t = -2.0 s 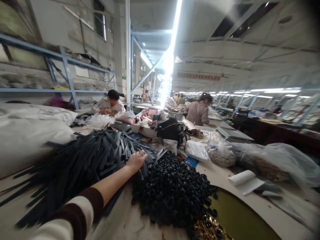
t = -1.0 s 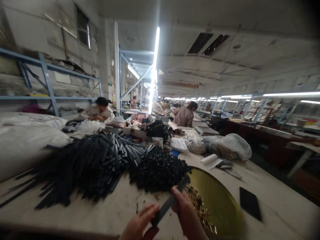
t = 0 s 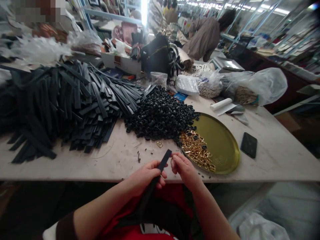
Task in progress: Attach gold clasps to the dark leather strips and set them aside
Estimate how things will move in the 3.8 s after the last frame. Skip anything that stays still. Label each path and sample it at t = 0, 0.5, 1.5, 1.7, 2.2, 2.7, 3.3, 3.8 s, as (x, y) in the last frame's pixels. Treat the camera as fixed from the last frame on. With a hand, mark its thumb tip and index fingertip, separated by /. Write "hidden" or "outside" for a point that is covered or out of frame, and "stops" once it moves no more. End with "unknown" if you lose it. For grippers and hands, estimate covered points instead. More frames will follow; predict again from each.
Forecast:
dark leather strip: (153, 184) (142, 178) (153, 170) (155, 171) (158, 166) (147, 157) (147, 173) (149, 171)
gold clasp: (159, 144) (159, 144) (159, 144) (159, 144) (159, 144) (159, 143) (152, 178) (155, 175)
left hand: (163, 172)/(167, 167) (154, 160)/(155, 158) (151, 178)/(156, 177) (153, 175)/(153, 182) (154, 172)/(156, 177) (144, 162)/(146, 163) (153, 179)/(152, 178) (153, 176)/(155, 175)
right hand: (175, 155)/(171, 156) (179, 138)/(180, 139) (165, 172)/(163, 168) (163, 170)/(162, 166) (157, 167)/(157, 167) (160, 145)/(161, 146) (154, 181)/(154, 177) (158, 175)/(155, 177)

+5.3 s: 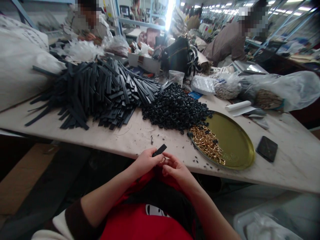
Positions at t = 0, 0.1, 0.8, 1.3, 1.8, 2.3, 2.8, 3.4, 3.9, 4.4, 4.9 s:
dark leather strip: (159, 151) (159, 151) (167, 154) (170, 153) (171, 159) (172, 165) (169, 147) (167, 141) (164, 152) (164, 162) (163, 154)
gold clasp: (164, 159) (164, 159) (173, 151) (167, 157) (167, 163) (164, 165) hidden hidden hidden (162, 163) hidden
small black leather loop: hidden hidden hidden hidden hidden hidden hidden (181, 136) (170, 149) (167, 161) (167, 155)
left hand: (164, 157)/(163, 159) (164, 158)/(163, 160) (168, 157)/(166, 163) (167, 156)/(165, 161) (168, 163)/(165, 169) (167, 169)/(162, 175) (168, 150)/(169, 150) (166, 143)/(165, 148) (165, 152)/(166, 158) (162, 165)/(166, 159) (165, 154)/(162, 151)
right hand: (163, 165)/(163, 153) (163, 165)/(163, 154) (174, 151)/(173, 153) (172, 150)/(170, 156) (173, 158)/(172, 162) (168, 167)/(169, 169) (181, 134)/(179, 137) (184, 136)/(181, 137) (173, 150)/(171, 153) (169, 160)/(169, 158) (169, 152)/(165, 153)

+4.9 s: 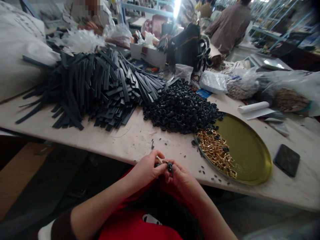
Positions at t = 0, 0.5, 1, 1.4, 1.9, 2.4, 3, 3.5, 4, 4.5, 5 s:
dark leather strip: (165, 165) (166, 165) (164, 180) (164, 195) (160, 190) (167, 163) (152, 145) (152, 145) (151, 144) (155, 145) (155, 145)
dark leather strip: hidden hidden hidden hidden hidden hidden hidden hidden hidden (150, 146) (149, 176)
small black leather loop: (170, 167) (170, 166) (168, 179) (166, 190) (163, 187) hidden hidden hidden hidden hidden (170, 147)
left hand: (167, 165)/(164, 160) (170, 168)/(172, 166) (168, 188)/(171, 179) (164, 201)/(170, 188) (160, 199)/(166, 194) (164, 168)/(166, 173) (150, 95)/(155, 92) (129, 102)/(133, 103) (135, 97)/(132, 94) (145, 140)/(145, 139) (156, 166)/(164, 168)
right hand: (172, 165)/(168, 164) (175, 160)/(178, 164) (173, 178)/(173, 178) (167, 197)/(170, 194) (166, 193)/(167, 189) (171, 164)/(166, 159) (167, 146)/(167, 141) (167, 146)/(166, 143) (166, 147)/(165, 144) (172, 160)/(163, 167) (178, 159)/(179, 168)

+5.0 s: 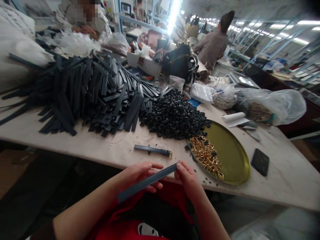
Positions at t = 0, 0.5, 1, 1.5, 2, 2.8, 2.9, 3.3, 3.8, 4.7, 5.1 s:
dark leather strip: (149, 181) (150, 177) (153, 173) (159, 183) (172, 166) (168, 179) (169, 183) (171, 175) (172, 157) (166, 157) (167, 165)
gold clasp: hidden hidden hidden hidden hidden hidden hidden hidden hidden (174, 162) (173, 172)
small black leather loop: hidden hidden (178, 150) (177, 168) (178, 163) (174, 176) (174, 182) hidden hidden hidden hidden
left hand: (157, 171)/(163, 173) (162, 161)/(166, 159) (160, 164)/(165, 169) (165, 175)/(161, 181) (169, 168)/(164, 175) (165, 180)/(161, 186) (166, 186)/(162, 191) (168, 184)/(169, 170) (171, 161)/(166, 167) (173, 162)/(168, 166) (171, 171)/(169, 173)
right hand: (176, 164)/(176, 173) (185, 141)/(183, 139) (177, 150)/(180, 151) (182, 169)/(180, 166) (180, 163)/(176, 161) (178, 174)/(170, 172) (175, 181)/(169, 179) (171, 176)/(168, 175) (204, 147)/(202, 148) (179, 167)/(176, 165) (170, 178)/(169, 162)

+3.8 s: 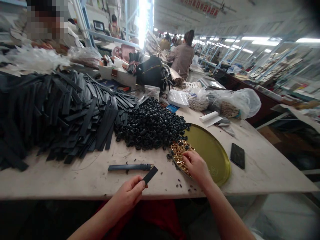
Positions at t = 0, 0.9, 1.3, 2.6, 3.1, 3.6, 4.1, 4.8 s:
dark leather strip: (149, 176) (135, 181) (139, 189) (143, 201) (142, 222) (145, 197) (145, 188) (146, 203)
gold clasp: hidden (143, 187) (146, 197) (135, 208) (131, 220) (139, 196) hidden hidden
left hand: (147, 182)/(144, 189) (142, 187)/(140, 190) (143, 197)/(143, 198) (137, 210)/(135, 220) (133, 225)/(131, 237) (144, 203)/(143, 200) (145, 189)/(142, 199) (146, 206)/(148, 205)
right hand: (184, 155)/(182, 156) (147, 194)/(148, 189) (141, 208)/(142, 185) (142, 203)/(142, 204) (136, 229)/(140, 228) (147, 200)/(146, 200) (169, 162)/(166, 164) (157, 202)/(157, 200)

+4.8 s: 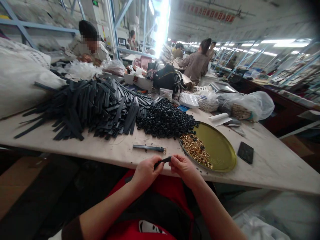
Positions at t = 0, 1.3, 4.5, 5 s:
dark leather strip: (162, 161) (161, 165) (145, 152) (145, 152)
small black leather loop: (170, 159) (165, 167) (157, 154) (157, 154)
right hand: (171, 158)/(170, 162) (167, 158)/(163, 162) unknown

